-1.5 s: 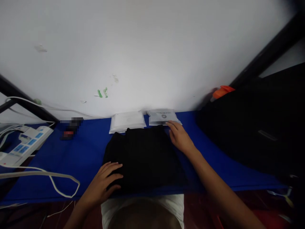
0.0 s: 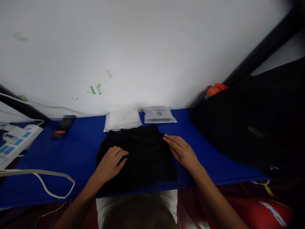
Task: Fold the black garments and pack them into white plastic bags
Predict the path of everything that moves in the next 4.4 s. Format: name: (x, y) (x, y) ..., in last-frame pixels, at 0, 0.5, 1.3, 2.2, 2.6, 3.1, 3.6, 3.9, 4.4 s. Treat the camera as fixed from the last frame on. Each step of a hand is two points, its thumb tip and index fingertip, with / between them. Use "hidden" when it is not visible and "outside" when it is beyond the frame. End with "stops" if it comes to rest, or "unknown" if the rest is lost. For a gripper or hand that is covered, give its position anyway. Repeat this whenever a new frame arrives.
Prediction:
black garment: (138, 148) (137, 149) (133, 150) (136, 148) (135, 149) (144, 149) (147, 155) (151, 156) (151, 158)
left hand: (125, 157)/(129, 155) (115, 151)/(117, 145) (108, 161)/(106, 157) (120, 144)/(117, 141) (117, 149)/(110, 146) (133, 154)/(135, 148) (142, 159)/(148, 154) (119, 128)/(122, 127) (109, 122)/(114, 119)
right hand: (170, 145)/(162, 139) (163, 157)/(158, 153) (155, 147)/(152, 139) (152, 145)/(150, 136) (152, 146)/(151, 137) (154, 145)/(150, 141) (156, 160)/(145, 153) (159, 167)/(147, 160) (161, 169)/(141, 151)

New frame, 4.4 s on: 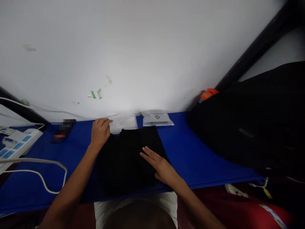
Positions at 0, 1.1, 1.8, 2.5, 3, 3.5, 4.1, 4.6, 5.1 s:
white translucent plastic bag with logo: (122, 123) (142, 151) (135, 151) (132, 157) (155, 116) stops
black garment: hidden hidden (135, 160) (135, 160) (135, 160) (135, 160) (135, 160) (135, 162) (137, 146)
left hand: (108, 125)/(114, 122) (130, 169)/(143, 161) (124, 163)/(129, 164) (119, 169)/(122, 166) (114, 186)/(118, 181) (108, 185)/(119, 181) (113, 180)/(116, 177) (112, 181)/(115, 181) (120, 134)/(120, 129)
right hand: (159, 171)/(140, 153) (137, 163)/(135, 155) (147, 161)/(140, 161) (150, 158)/(138, 150) (166, 125)/(157, 115) (164, 125)/(156, 117) (162, 179)/(154, 167) (164, 171)/(158, 171) (156, 128)/(153, 126)

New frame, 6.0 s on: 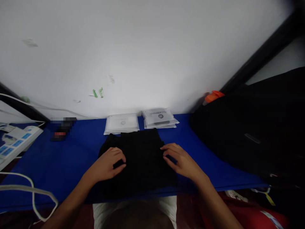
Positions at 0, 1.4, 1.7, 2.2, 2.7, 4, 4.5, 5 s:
white translucent plastic bag with logo: (122, 123) (122, 123) (122, 123) (122, 123) (122, 123) (123, 125) (135, 144) (137, 150)
black garment: (140, 155) (128, 154) (134, 153) (134, 153) (143, 154) (148, 159) (145, 159) (141, 157)
left hand: (124, 164)/(126, 162) (96, 152)/(92, 150) (116, 153)/(113, 143) (113, 159)/(107, 156) (135, 166)/(138, 154) (111, 135)/(121, 132) (125, 166)/(141, 151) (124, 166)/(133, 164)
right hand: (165, 156)/(164, 157) (161, 149)/(158, 148) (158, 151)/(155, 150) (158, 149)/(155, 150) (157, 151)/(155, 152) (157, 169)/(141, 154) (146, 159)/(137, 150) (136, 159)/(134, 152)

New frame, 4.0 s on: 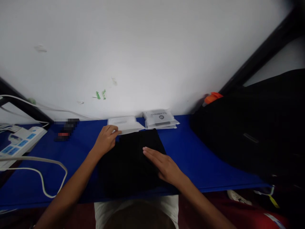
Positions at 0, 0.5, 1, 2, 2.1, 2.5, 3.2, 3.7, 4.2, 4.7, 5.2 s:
white translucent plastic bag with logo: (125, 125) (137, 144) (138, 150) (134, 158) (136, 159) (134, 152) (161, 114) stops
black garment: (150, 158) (146, 160) (143, 157) hidden hidden hidden hidden hidden hidden hidden hidden
black garment: hidden hidden hidden (139, 176) (139, 176) (139, 176) (139, 176) (139, 166) (141, 152) (143, 150) (141, 154)
left hand: (113, 136)/(123, 133) (127, 165)/(143, 151) (126, 165)/(135, 163) (114, 164)/(117, 166) (115, 166)/(119, 169) (117, 169)/(121, 168) (114, 182)/(120, 173) (110, 170)/(112, 168) (125, 138)/(127, 135) (122, 148)/(124, 148) (121, 161)/(124, 161)
right hand: (158, 168)/(143, 153) (148, 159)/(138, 151) (138, 159)/(136, 152) (159, 151)/(155, 150) (157, 153)/(155, 148) (155, 149)/(142, 142) (161, 141)/(154, 131) (167, 173)/(162, 171) (159, 135)/(156, 135) (160, 139)/(156, 138) (158, 145)/(154, 146)

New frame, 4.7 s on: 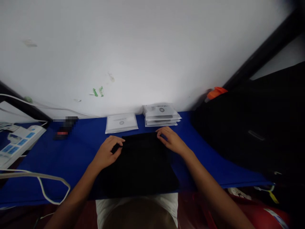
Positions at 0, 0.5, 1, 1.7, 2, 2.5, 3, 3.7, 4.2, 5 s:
black garment: (141, 149) (139, 153) (136, 155) (135, 162) (133, 161) (120, 152) (124, 152) (120, 149) (128, 153) (145, 153)
left hand: (120, 146)/(122, 147) (120, 159)/(123, 159) (110, 145)/(109, 139) (105, 166)/(107, 162) (101, 165)/(103, 161) (90, 139)/(88, 135) (102, 142)/(95, 140) (94, 138)/(89, 133) (115, 149)/(114, 141) (150, 162)/(151, 149)
right hand: (159, 137)/(156, 135) (158, 143)/(154, 143) (171, 165)/(167, 165) (169, 163)/(165, 159) (160, 160)/(157, 157) (155, 161)/(150, 159) (154, 162)/(148, 159) (154, 162)/(149, 158) (154, 162)/(148, 157) (158, 162)/(154, 160)

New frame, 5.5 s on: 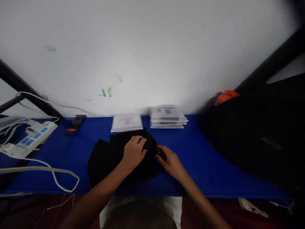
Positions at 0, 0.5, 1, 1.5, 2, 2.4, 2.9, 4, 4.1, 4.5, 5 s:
white translucent plastic bag with logo: (127, 122) (127, 122) (127, 122) (127, 122) (127, 130) (137, 143) (139, 149) (131, 152) (133, 152) (147, 133) (166, 112)
black garment: (150, 150) (150, 148) (146, 149) (150, 160) (150, 159) (147, 160) hidden hidden hidden hidden hidden
left hand: (147, 146)/(148, 141) (149, 150)/(150, 144) (134, 149)/(135, 140) (120, 129)/(122, 129) (121, 142)/(130, 131) (126, 167)/(142, 150) (127, 163)/(138, 158) (107, 152)/(110, 153) (110, 155)/(113, 156) (122, 162)/(123, 154) (125, 181)/(128, 163)
right hand: (158, 154)/(155, 147) (161, 153)/(155, 149) (155, 153)/(148, 147) (158, 171)/(143, 157) (154, 165)/(143, 152) (144, 158)/(136, 152) unknown

